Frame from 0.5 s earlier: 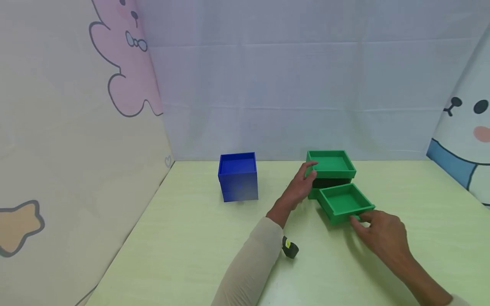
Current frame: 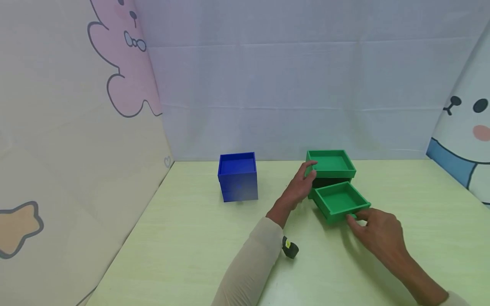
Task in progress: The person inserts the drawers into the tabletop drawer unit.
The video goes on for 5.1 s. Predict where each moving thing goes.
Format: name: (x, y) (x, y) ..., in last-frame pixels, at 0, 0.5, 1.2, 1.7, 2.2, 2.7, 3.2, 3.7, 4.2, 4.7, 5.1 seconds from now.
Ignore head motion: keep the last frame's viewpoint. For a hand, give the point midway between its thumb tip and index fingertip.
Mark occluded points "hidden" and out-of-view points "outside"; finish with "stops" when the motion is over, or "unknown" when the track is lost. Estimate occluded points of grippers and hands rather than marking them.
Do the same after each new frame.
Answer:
green plastic drawer: (341, 201) (338, 200) (342, 197) (339, 194) (338, 192) (337, 191) (337, 190) (336, 188) (336, 186) stops
right hand: (349, 217) (347, 217) (350, 212) (345, 210) (344, 210) (345, 211) (342, 208) (340, 206) (338, 204) (337, 200) (336, 199)

